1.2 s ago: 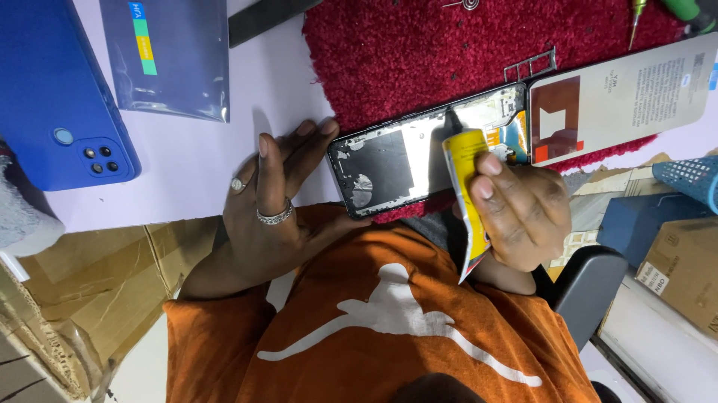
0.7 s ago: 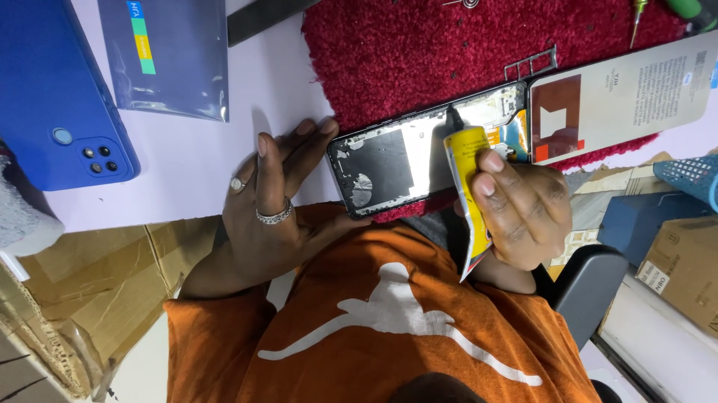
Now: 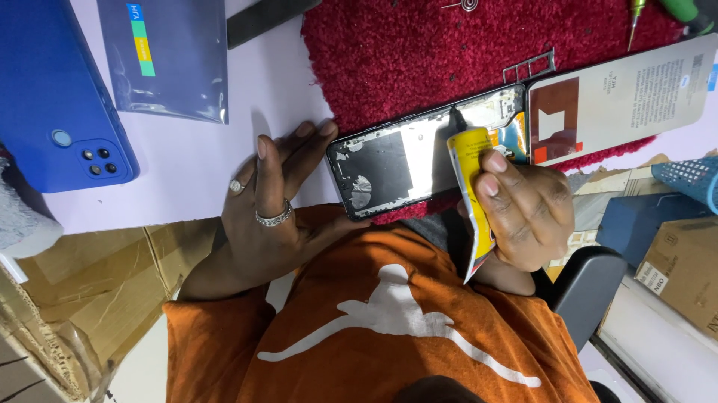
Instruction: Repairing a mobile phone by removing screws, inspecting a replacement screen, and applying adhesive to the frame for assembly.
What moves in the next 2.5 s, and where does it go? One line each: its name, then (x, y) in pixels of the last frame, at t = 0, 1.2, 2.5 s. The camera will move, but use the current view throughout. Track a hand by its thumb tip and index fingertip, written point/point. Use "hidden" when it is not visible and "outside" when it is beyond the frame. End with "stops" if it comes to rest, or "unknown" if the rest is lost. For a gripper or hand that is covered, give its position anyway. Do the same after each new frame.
yellow adhesive tube: (475, 191) (486, 188) (499, 187)
right hand: (477, 173)/(488, 181) (501, 163)/(501, 176) (482, 189)/(520, 176)

